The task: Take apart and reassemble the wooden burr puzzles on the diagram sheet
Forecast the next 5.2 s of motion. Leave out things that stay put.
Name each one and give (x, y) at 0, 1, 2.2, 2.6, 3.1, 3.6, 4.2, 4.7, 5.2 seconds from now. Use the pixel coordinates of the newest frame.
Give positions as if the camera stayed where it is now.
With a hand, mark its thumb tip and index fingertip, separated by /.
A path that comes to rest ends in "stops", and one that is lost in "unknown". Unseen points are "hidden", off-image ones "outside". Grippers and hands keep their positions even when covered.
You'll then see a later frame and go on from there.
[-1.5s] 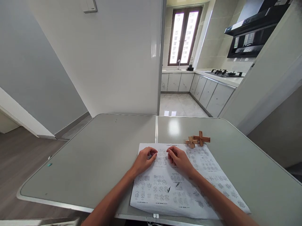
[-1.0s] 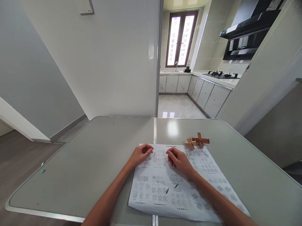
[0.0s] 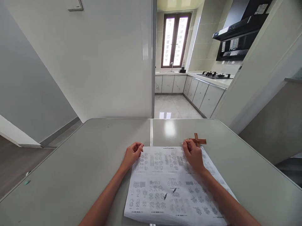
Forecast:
darker wooden cross puzzle of flat slats: (197, 139) (195, 139) (195, 139) (196, 134) (194, 130) (161, 152) (156, 158) stops
left hand: (144, 145)/(144, 148) (144, 145)/(144, 148) (144, 146)/(145, 149) (145, 146)/(144, 149) (146, 146)/(146, 150) (158, 166)/(157, 146) (159, 175)/(157, 149) (161, 175)/(156, 151) (161, 176)/(157, 151)
right hand: (184, 142)/(184, 146) (204, 137)/(204, 141) (200, 136)/(200, 139) (202, 135)/(201, 136) (199, 134)/(198, 133) (169, 157)/(166, 152) (165, 163)/(162, 155) (163, 163)/(161, 158) (164, 163)/(161, 159)

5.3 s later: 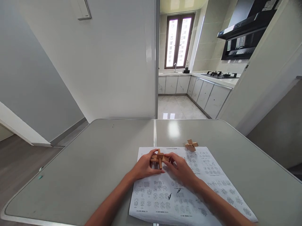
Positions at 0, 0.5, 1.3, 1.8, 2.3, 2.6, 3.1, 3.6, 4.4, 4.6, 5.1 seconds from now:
left hand: (164, 174)/(160, 150) (164, 173)/(161, 149) (163, 171)/(162, 151) (164, 172)/(158, 144) (165, 172)/(158, 144) (164, 172)/(159, 145) (164, 173)/(160, 146) (164, 173)/(161, 149) stops

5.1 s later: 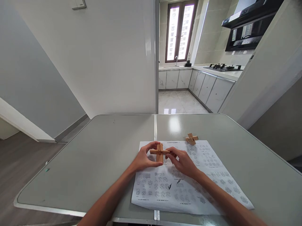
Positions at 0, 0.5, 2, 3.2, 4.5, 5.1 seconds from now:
darker wooden cross puzzle of flat slats: (159, 153) (160, 152) (161, 155) (161, 154) (163, 147) (159, 156)
left hand: (163, 166)/(161, 144) (163, 166)/(161, 145) (165, 168)/(163, 148) (164, 166)/(162, 146) (152, 160)/(149, 137) (163, 169)/(162, 145)

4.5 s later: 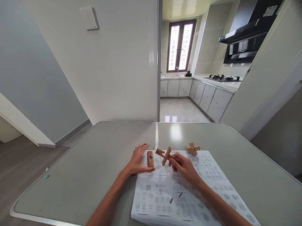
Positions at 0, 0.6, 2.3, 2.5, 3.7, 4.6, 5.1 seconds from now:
darker wooden cross puzzle of flat slats: (166, 156) (161, 166) (152, 162) (153, 161) (149, 157) (144, 155) (144, 155)
small pale wooden burr puzzle: (193, 149) (193, 149) (193, 149) (193, 149) (192, 148) (166, 158) (166, 161)
left hand: (154, 170)/(151, 146) (165, 180)/(164, 154) (157, 170)/(160, 153) (157, 166)/(159, 151) (153, 159)/(153, 147) (171, 167)/(167, 154) (173, 171)/(169, 159)
right hand: (171, 158)/(170, 162) (169, 163)/(171, 169) unknown

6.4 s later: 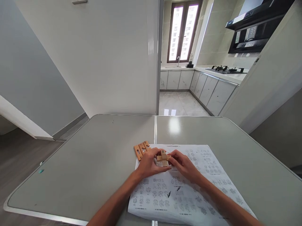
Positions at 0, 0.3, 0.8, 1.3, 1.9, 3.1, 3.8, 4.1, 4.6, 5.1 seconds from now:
small pale wooden burr puzzle: (163, 159) (164, 156) (164, 157) (165, 155) (166, 160) (166, 156) (165, 153) (166, 153) (174, 151) (171, 158)
left hand: (172, 169)/(167, 155) (171, 168)/(167, 150) (171, 167)/(168, 149) (170, 165)/(166, 149) (170, 171)/(169, 154) (168, 162)/(169, 148) (169, 163)/(166, 144) (168, 161)/(164, 143) (160, 153)/(155, 141) (158, 153)/(154, 143)
right hand: (170, 157)/(168, 159) (171, 156)/(167, 157) (170, 157)/(169, 159) (172, 154)/(169, 154) (171, 158)/(170, 159) (173, 157)/(172, 157) (172, 158)/(172, 157) (174, 156)/(172, 155) (181, 146)/(179, 150) (175, 150)/(173, 154)

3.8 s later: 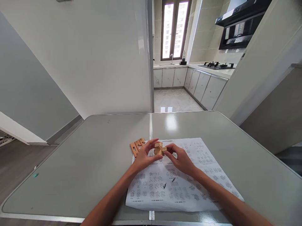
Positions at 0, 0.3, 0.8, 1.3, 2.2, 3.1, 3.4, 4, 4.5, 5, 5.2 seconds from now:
small pale wooden burr puzzle: (159, 149) (160, 148) (168, 146) (166, 153) (166, 155) (161, 156) (161, 156) (159, 156) (144, 144) stops
left hand: (163, 157)/(160, 140) (162, 156)/(158, 139) (155, 149)/(150, 138) (154, 150)/(149, 140) (164, 162)/(163, 148) (165, 165)/(164, 148) (166, 165)/(163, 146) (165, 164)/(161, 149) (150, 149)/(144, 137) (147, 151)/(142, 138) (147, 152)/(143, 138)
right hand: (166, 152)/(166, 152) (167, 150)/(166, 150) (174, 141)/(172, 145) (168, 145)/(167, 149) (170, 146)/(168, 145) (166, 152)/(163, 149) (167, 152)/(163, 149) (166, 153)/(163, 150) (167, 150)/(166, 150) stops

